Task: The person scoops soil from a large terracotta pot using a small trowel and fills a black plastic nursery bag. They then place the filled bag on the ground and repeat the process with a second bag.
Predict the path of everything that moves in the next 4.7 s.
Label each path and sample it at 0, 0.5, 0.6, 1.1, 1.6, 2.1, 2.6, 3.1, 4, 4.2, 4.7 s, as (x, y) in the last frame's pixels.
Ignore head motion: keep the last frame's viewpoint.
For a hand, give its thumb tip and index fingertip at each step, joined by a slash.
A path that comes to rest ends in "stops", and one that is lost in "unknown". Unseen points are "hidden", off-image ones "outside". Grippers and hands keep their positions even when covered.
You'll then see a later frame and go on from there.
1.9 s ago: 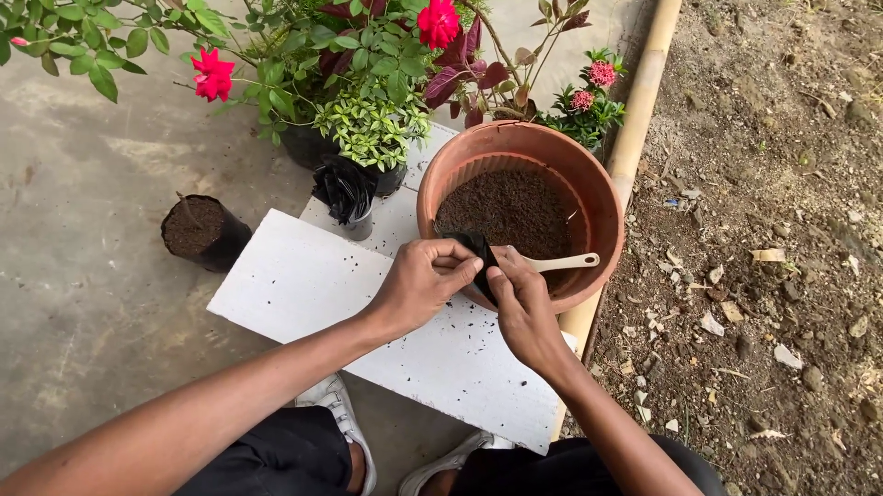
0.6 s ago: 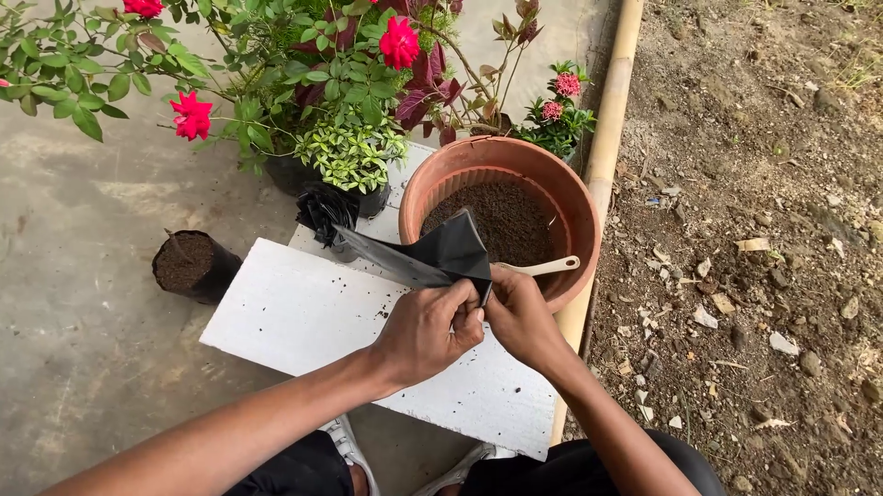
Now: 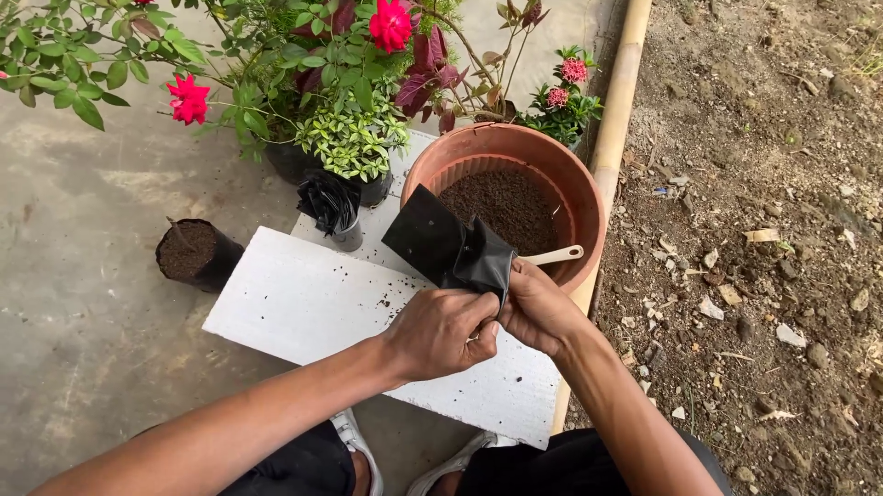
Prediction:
black plastic nursery bag: (453, 248) (494, 236) (499, 246) (534, 269) (515, 251) (419, 208) (387, 221) (373, 219) (376, 212) (379, 211) (379, 192)
left hand: (493, 321)/(478, 328) (489, 333)/(481, 330) (491, 334)/(484, 329) (495, 358)/(490, 352) (484, 294)/(476, 270) (387, 199)/(387, 198) (361, 203)/(363, 205) (350, 201)/(352, 203) (361, 204)/(360, 207) (366, 207)/(365, 210) (362, 212)/(368, 219)
right hand: (488, 265)/(487, 274) (516, 245)/(511, 241) (514, 245)/(511, 241) (500, 239)/(502, 230) (468, 265)/(475, 252) (442, 332)/(441, 313) (446, 304)/(455, 300) (429, 323)/(432, 320) (416, 302)/(397, 294) (421, 302)/(380, 282) (482, 210)/(466, 208)

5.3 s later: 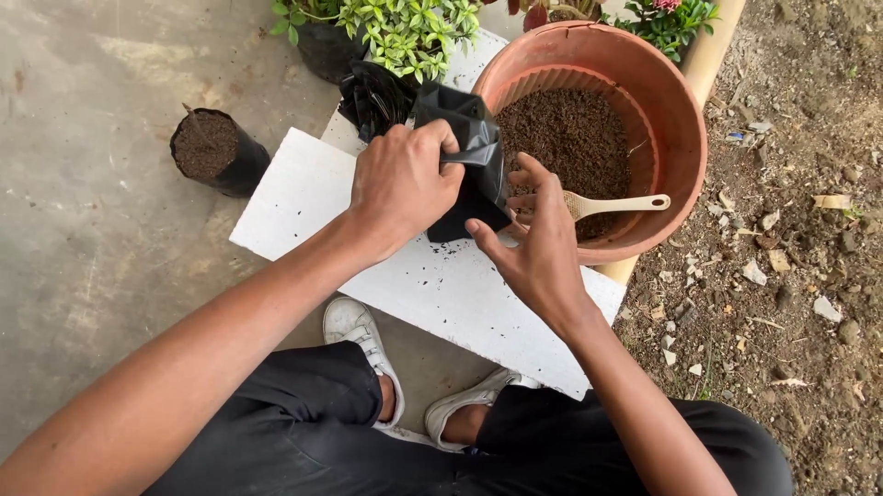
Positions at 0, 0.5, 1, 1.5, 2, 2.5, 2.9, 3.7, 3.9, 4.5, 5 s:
black plastic nursery bag: (469, 165) (490, 251) (510, 292) (511, 283) (490, 251) (514, 207) (487, 227) (501, 261) (497, 271) (499, 245) (496, 276)
left hand: (437, 163)/(445, 174) (479, 217)/(481, 213) (493, 226)/(459, 256) (490, 211)/(485, 243) (458, 178)/(470, 192) (477, 179)/(483, 200) (446, 167)/(449, 173) (479, 228)/(540, 180) (465, 223)/(510, 205) (475, 214)/(517, 189) (472, 223)/(522, 187)
right hand: (470, 225)/(522, 158) (534, 234)/(525, 236) (556, 233)/(531, 246) (590, 223)/(572, 205) (530, 258)/(528, 259) (537, 231)/(584, 194) (563, 221)/(548, 223) (535, 236)/(526, 238) (553, 227)/(544, 217) (503, 240)/(504, 252) (531, 253)/(532, 240)

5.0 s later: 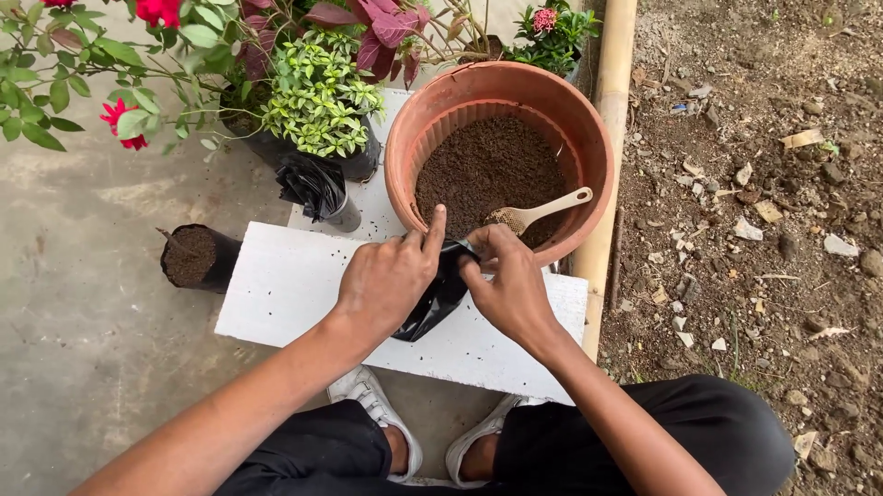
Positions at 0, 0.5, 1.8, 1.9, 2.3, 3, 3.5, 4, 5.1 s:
black plastic nursery bag: (439, 292) (399, 279) (445, 288) (445, 286) (437, 293) (433, 298) (423, 300) (434, 289) (446, 253)
left hand: (406, 251)/(440, 209) (360, 240)/(390, 206) (402, 260)/(390, 234) (402, 262)/(390, 238) (419, 262)/(425, 218) (402, 265)/(418, 239) (377, 260)/(379, 259) (384, 249)/(392, 251) (366, 245)/(385, 223)
right hand: (466, 264)/(466, 252) (526, 214)/(519, 234) (492, 273)/(491, 242) (493, 270)/(491, 240) (478, 261)/(475, 253) (474, 267)/(464, 242) (472, 264)/(445, 237) (471, 252)/(466, 266) (499, 222)/(491, 216)

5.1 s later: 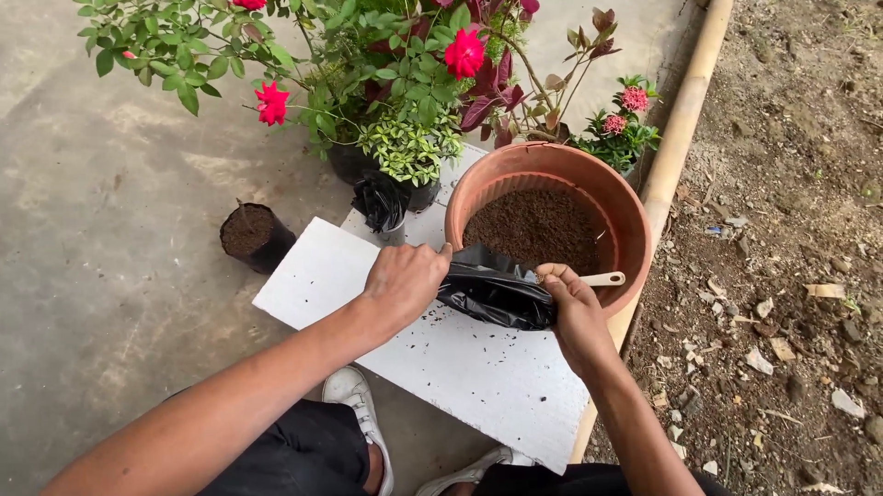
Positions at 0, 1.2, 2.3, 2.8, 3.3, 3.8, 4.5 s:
black plastic nursery bag: (494, 289) (477, 311) (476, 315) (455, 317) (459, 287) (483, 300) (480, 299)
left hand: (426, 264)/(445, 249) (430, 276)/(432, 275) (463, 295)/(481, 236) (414, 278)/(432, 255) (402, 263)/(418, 233) (413, 301)/(454, 249) (450, 293)/(461, 270)
right hand: (548, 274)/(541, 267) (517, 300)/(513, 287) (508, 305)/(503, 282) (496, 320)/(495, 296) (501, 320)/(510, 270) (529, 310)/(529, 275) (495, 316)/(484, 304)

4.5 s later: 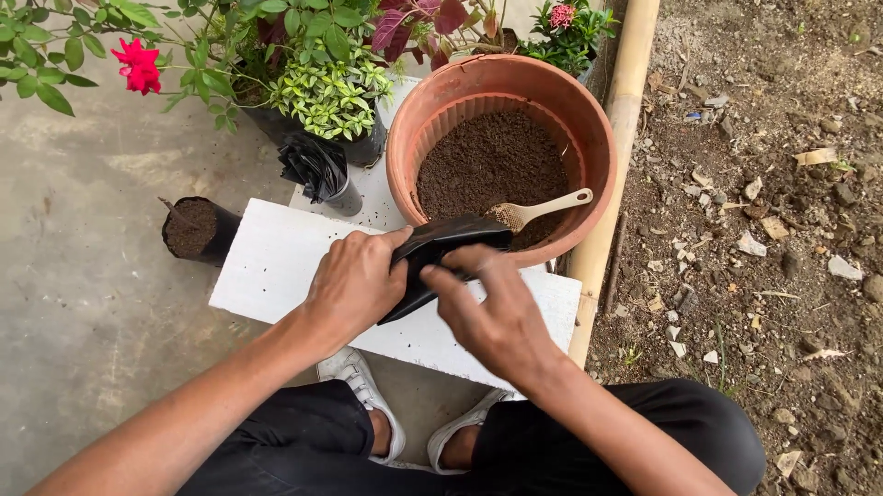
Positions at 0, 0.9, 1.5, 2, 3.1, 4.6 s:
black plastic nursery bag: (435, 259) (462, 289) (479, 305) (461, 304) (441, 289) (440, 287)
small cream plastic trowel: (533, 211) (533, 211) (533, 211) (533, 211) (492, 187) (489, 234)
left hand: (398, 261)/(410, 231) (450, 231)/(447, 233) (428, 305)/(455, 283) (407, 285)/(438, 281) (402, 277)/(424, 259) (399, 275)/(427, 251)
right hand: (444, 280)/(427, 269) (468, 331)/(468, 293) (470, 317)/(461, 298) (453, 334)/(449, 301) (508, 185)/(506, 185) (519, 240)/(513, 227)

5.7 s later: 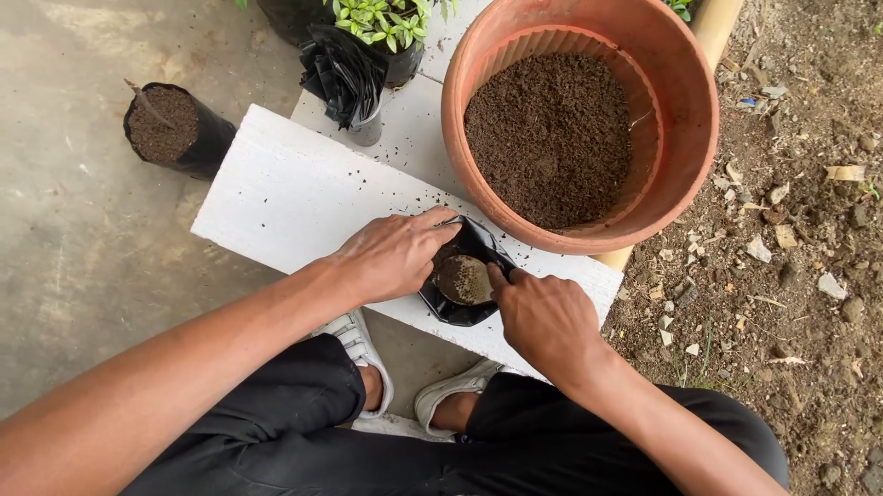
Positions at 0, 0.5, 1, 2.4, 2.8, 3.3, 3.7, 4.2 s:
black plastic nursery bag: (464, 273) (468, 279) (485, 283) (483, 280) (480, 283) (462, 290) stops
small cream plastic trowel: (472, 281) (479, 268) (499, 284) (481, 278) (577, 236) (546, 117) (524, 148) (580, 174)
left hand: (424, 251)/(453, 225) (420, 271)/(446, 245) (433, 288)/(460, 245) (432, 290)/(446, 251) (441, 284)/(438, 267) (452, 179)/(454, 165) (442, 183)/(451, 174) (458, 212)/(459, 175)
right hand: (517, 296)/(496, 276) (526, 284)/(508, 264) (548, 293)/(542, 291) (541, 299)/(505, 281) (629, 269)/(603, 237) (575, 137)/(555, 120) (545, 160)/(534, 150) (614, 193)/(593, 177)

